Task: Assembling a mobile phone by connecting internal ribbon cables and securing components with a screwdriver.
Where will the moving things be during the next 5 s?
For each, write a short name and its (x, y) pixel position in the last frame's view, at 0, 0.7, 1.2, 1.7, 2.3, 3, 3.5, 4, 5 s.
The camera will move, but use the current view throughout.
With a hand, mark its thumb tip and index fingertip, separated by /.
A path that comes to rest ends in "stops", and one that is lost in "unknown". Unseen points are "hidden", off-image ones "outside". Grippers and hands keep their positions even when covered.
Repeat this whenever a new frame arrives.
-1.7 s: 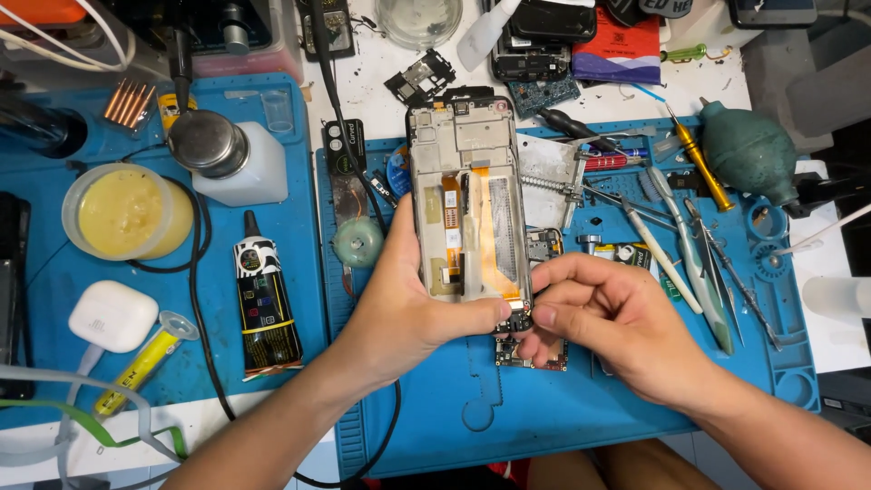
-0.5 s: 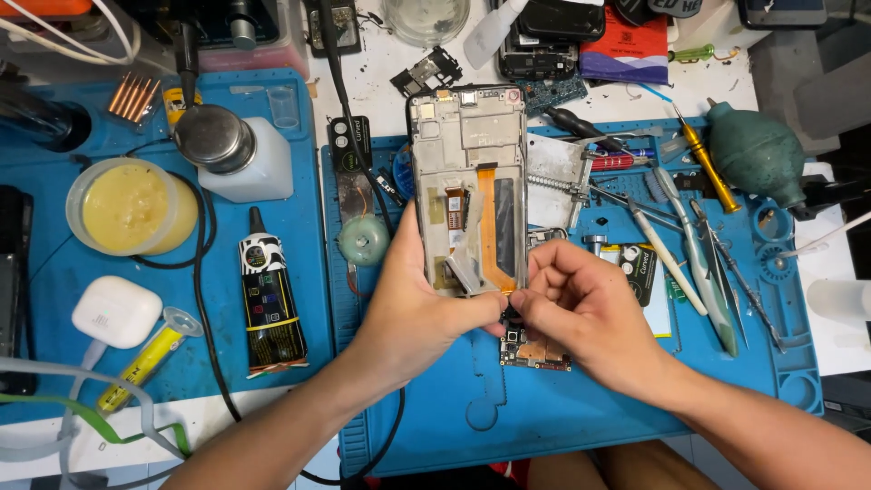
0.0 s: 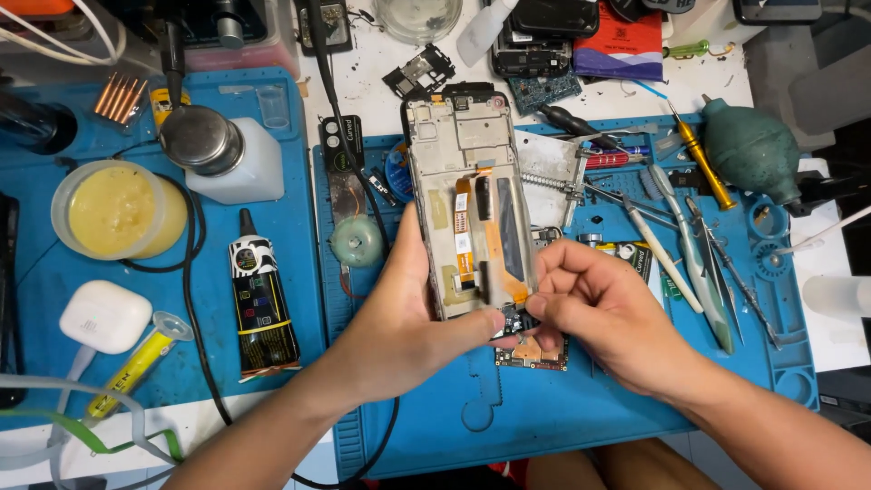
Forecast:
phone frame with orange ribbon cables: (470, 218) (468, 217) (461, 213) (472, 208) (462, 203) (466, 189) (534, 366) (535, 421) (525, 420)
left hand: (500, 310)/(477, 193) (507, 310)/(476, 198) (497, 302)/(468, 213) (508, 307)/(472, 181) (514, 299)/(463, 185) (503, 300)/(447, 175) (532, 331)/(567, 328) (543, 342)/(483, 387) (538, 330)/(509, 394)
right hand: (530, 306)/(538, 298) (525, 307)/(542, 303) (510, 302)/(527, 302) (534, 296)/(526, 295) (537, 310)/(519, 286) (575, 271)/(569, 241) (602, 287)/(600, 246) (587, 351)/(574, 329) (579, 339)/(556, 324)

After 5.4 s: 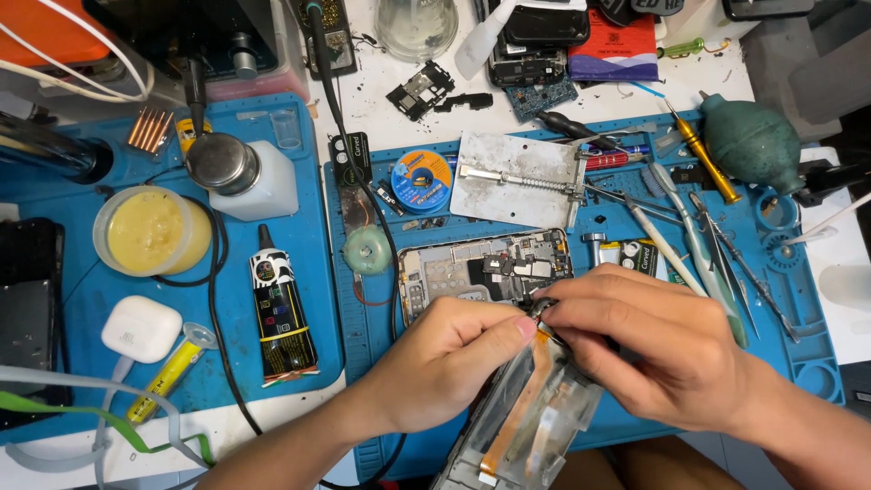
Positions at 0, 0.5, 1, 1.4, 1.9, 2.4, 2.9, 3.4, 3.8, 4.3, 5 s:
phone frame with orange ribbon cables: (524, 411) (510, 415) (504, 422) (515, 416) (514, 412) (518, 366) (526, 361) (533, 337) (526, 329) (503, 307) (494, 311)
left hand: (534, 320)/(491, 370) (525, 329)/(472, 366) (515, 341)/(469, 368) (525, 328)/(470, 360) (519, 321)/(475, 361) (506, 287)/(471, 331) (506, 287)/(474, 328) (537, 320)/(555, 295) (539, 320)/(543, 286) (517, 288)/(503, 268) (521, 289)/(500, 255)
right hand: (573, 337)/(550, 315) (569, 360)/(543, 327) (558, 359)/(546, 332) (572, 362)/(543, 327) (561, 350)/(539, 320) (605, 288)/(572, 264) (587, 303)/(572, 286) (599, 287)/(579, 273) (590, 286)/(587, 281) (569, 307)/(580, 301) (530, 269)/(549, 252)

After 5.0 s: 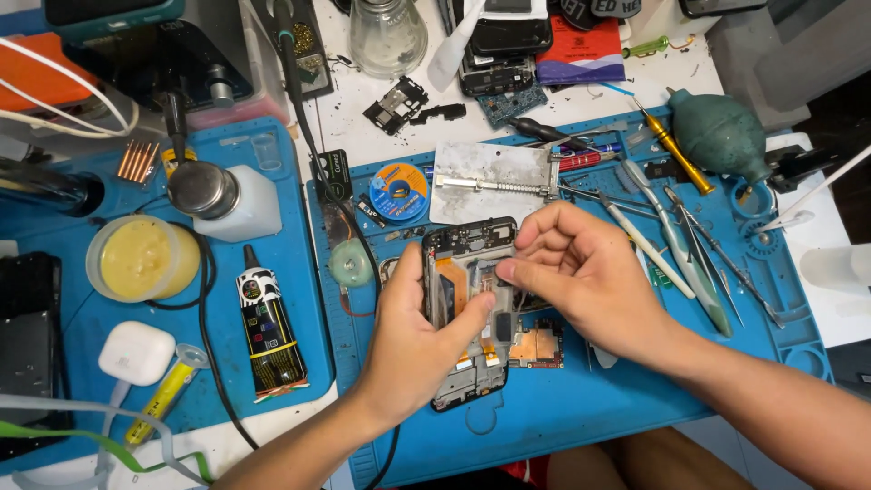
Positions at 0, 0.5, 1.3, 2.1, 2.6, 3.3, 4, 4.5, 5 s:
phone frame with orange ribbon cables: (470, 313) (459, 302) (402, 292) (412, 301) (443, 320) (459, 340) (460, 348) (463, 353) (477, 359)
small black speaker cover: (516, 262) (516, 262) (516, 262) (510, 268) (526, 232) (483, 276) (479, 275) (484, 285) (497, 297)
left hand: (493, 290)/(472, 258) (485, 289)/(450, 269) (427, 276)/(397, 240) (448, 272)/(420, 242) (482, 295)/(466, 252) (499, 304)/(489, 265) (503, 310)/(496, 269) (470, 293)/(487, 312) (474, 302)/(474, 330)
right hand: (504, 270)/(520, 252) (499, 278)/(509, 258) (581, 242)/(571, 222) (519, 289)/(515, 257) (551, 257)/(536, 229) (523, 301)/(514, 270) (521, 305)/(506, 277) (523, 311)/(516, 291) (525, 308)/(529, 312)

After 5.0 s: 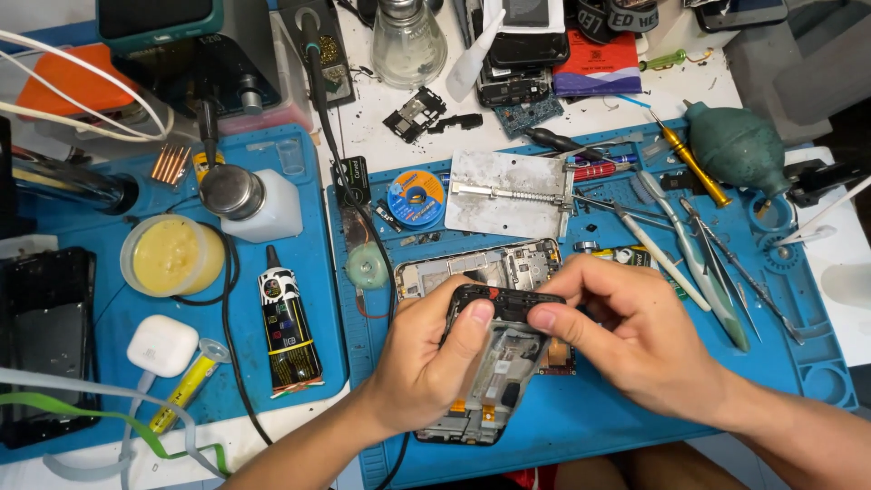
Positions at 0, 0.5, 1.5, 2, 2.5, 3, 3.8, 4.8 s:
phone frame with orange ribbon cables: (487, 363) (483, 383) (406, 315) (399, 310) (390, 305) (396, 307) (403, 322) (411, 326)
small black speaker cover: (508, 304) (508, 303) (391, 240) (388, 230) (377, 223) (382, 226) (401, 238) (415, 244)
gray precision screwdriver: (595, 314) (595, 314) (595, 314) (586, 298) (593, 249) (597, 246) (606, 263) (553, 265)
flat metal pry blade: (620, 342) (620, 342) (620, 342) (620, 342) (565, 311) (578, 301) (618, 339) (618, 339)
left hand: (485, 307)/(484, 335) (481, 295)/(491, 330) (400, 253)/(404, 246) (394, 241)/(399, 243) (380, 231)/(394, 220) (391, 236)/(403, 227) (414, 243)/(413, 258) (428, 246)/(411, 190)
right hand: (535, 315)/(539, 319) (542, 315)/(563, 358) (571, 286)/(584, 267) (588, 308)/(580, 237) (601, 247)/(603, 184) (621, 248)/(571, 215) (605, 290)/(594, 261) (552, 286)/(541, 252)

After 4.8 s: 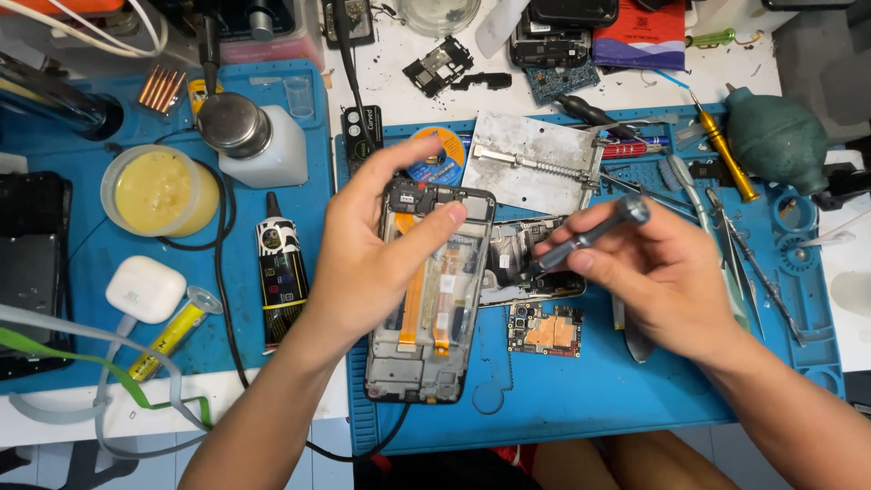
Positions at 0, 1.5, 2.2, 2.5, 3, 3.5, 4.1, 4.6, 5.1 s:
phone frame with orange ribbon cables: (429, 291) (473, 340) (469, 343) (470, 350) (473, 345) (472, 346) (440, 314) (401, 292) (415, 301)
small black speaker cover: (441, 203) (504, 267) (496, 261) (495, 260) (490, 250) (487, 249) (459, 223) (402, 192) hidden
gray precision screwdriver: (582, 241) (690, 217) (695, 304) (651, 330) (639, 295) (638, 272) (617, 249) (547, 243) (585, 230)
left hand: (458, 206)/(442, 142) (517, 281)/(518, 223) (513, 272)/(512, 222) (513, 265)/(510, 223) (506, 256)/(492, 209) (503, 258)/(486, 210) (475, 235)/(436, 186) (420, 192)/(386, 160) (446, 221)/(472, 207)
right hand: (577, 264)/(570, 227) (693, 223)/(699, 193) (648, 314)/(698, 283) (623, 350)/(653, 292) (591, 325)/(715, 330) (623, 291)/(670, 288) (612, 260)/(701, 267) (544, 269)/(585, 213) (580, 260)/(645, 190)

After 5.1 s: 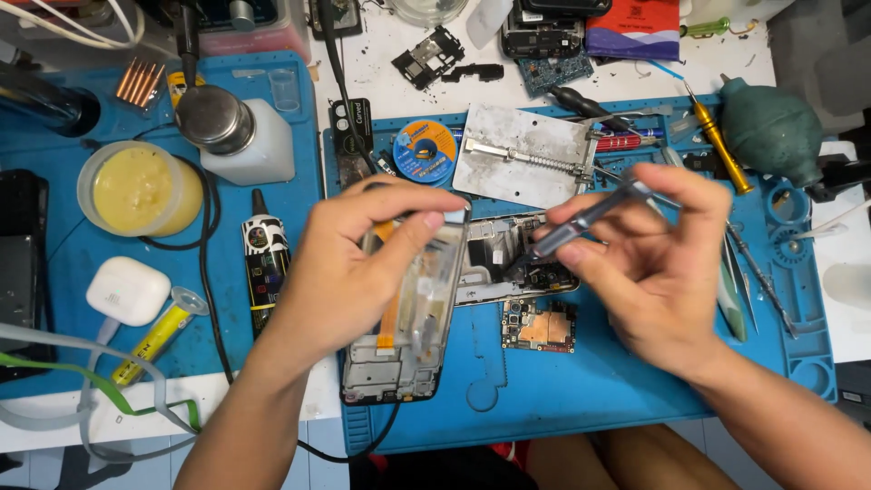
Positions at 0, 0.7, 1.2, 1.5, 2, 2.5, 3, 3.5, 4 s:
phone frame with orange ribbon cables: (406, 299) (439, 340) (439, 339) (442, 338) (444, 338) (472, 348) (484, 364) stops
small black speaker cover: hidden hidden hidden hidden (487, 256) (504, 262) (516, 276) (518, 276) (509, 270)
gray precision screwdriver: (578, 225) (626, 201) (640, 209) (656, 220) (662, 237) (716, 259) (706, 273) (661, 273) (598, 307)
left hand: (436, 216)/(462, 202) (527, 303)/(526, 287) (522, 292)/(523, 276) (520, 284)/(521, 271) (517, 282)/(519, 267) (497, 267)/(506, 267) (495, 272)/(492, 272) (492, 264)/(492, 268) (493, 260)/(485, 262)
right hand: (573, 254)/(639, 183) (630, 225)/(710, 127) (638, 235)/(751, 139) (640, 247)/(782, 175) (631, 266)/(788, 213) (674, 271)/outside (666, 284)/outside (626, 288)/(813, 281) (549, 347)/(616, 298)

